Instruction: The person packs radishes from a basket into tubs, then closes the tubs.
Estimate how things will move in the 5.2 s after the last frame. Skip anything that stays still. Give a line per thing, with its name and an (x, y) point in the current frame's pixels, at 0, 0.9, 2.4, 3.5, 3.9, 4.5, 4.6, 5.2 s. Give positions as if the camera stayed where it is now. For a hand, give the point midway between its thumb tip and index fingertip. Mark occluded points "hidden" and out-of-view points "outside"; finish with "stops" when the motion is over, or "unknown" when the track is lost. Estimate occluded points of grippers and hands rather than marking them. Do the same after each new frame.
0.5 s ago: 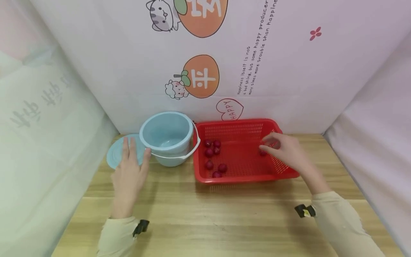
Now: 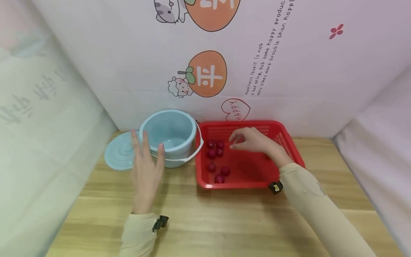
small red radish: (211, 153) (210, 156) (207, 130) (185, 125) (182, 126) (178, 130) stops
right hand: (234, 145) (213, 155) (210, 131) (189, 124) (186, 125) (181, 131) (181, 132) (180, 135)

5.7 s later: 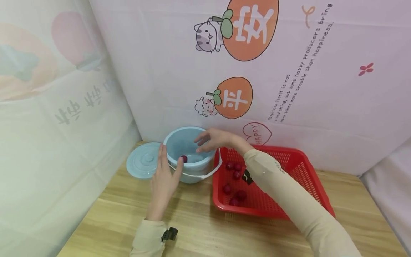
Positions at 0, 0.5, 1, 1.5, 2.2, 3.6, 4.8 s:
right hand: (199, 147) (204, 145) (205, 144) (209, 142) (237, 144) (241, 169) (241, 171)

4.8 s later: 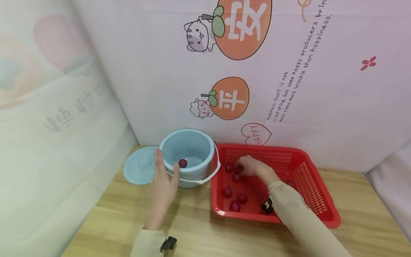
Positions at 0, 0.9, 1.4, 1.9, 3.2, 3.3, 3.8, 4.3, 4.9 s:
small red radish: (239, 168) (233, 156) (234, 144) (227, 142) (201, 144) (201, 145) (197, 149) (195, 152) hidden
right hand: (240, 173) (236, 158) (236, 146) (230, 143) (204, 146) (204, 146) (200, 150) (198, 154) (195, 157)

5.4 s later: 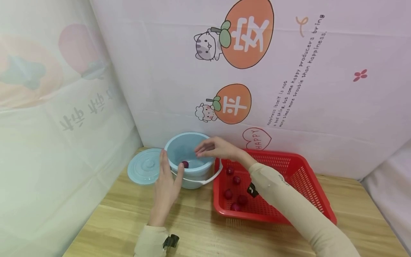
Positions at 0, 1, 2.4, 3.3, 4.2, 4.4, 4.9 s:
small red radish: (288, 187) (288, 187) (288, 187) (283, 186) (272, 171) (266, 164) (247, 153)
right hand: (201, 154) (206, 149) (269, 159) (289, 188) (274, 173) (269, 164) (252, 153)

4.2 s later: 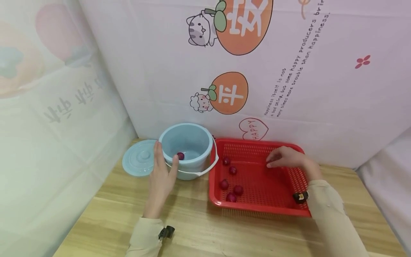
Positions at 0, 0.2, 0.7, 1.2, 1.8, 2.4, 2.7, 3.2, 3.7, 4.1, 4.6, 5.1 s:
small red radish: (268, 163) (263, 156) (244, 146) (225, 140) (203, 139) (199, 144) (197, 146) (197, 147) (192, 154) stops
right hand: (271, 165) (265, 157) (248, 145) (229, 139) (208, 138) (203, 143) (199, 146) (199, 147) (199, 145) (202, 142) (205, 140) (214, 141)

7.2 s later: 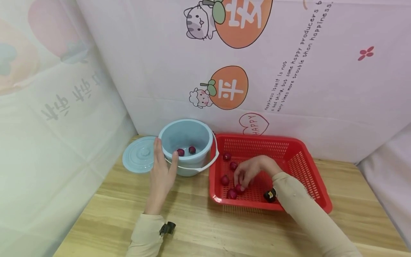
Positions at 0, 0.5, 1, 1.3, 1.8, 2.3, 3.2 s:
small red radish: (240, 188) (244, 194) (243, 196) (235, 174) (235, 140) (225, 136) (195, 136)
right hand: (244, 188) (247, 194) (246, 195) (238, 175) (239, 142) (229, 136) (200, 136)

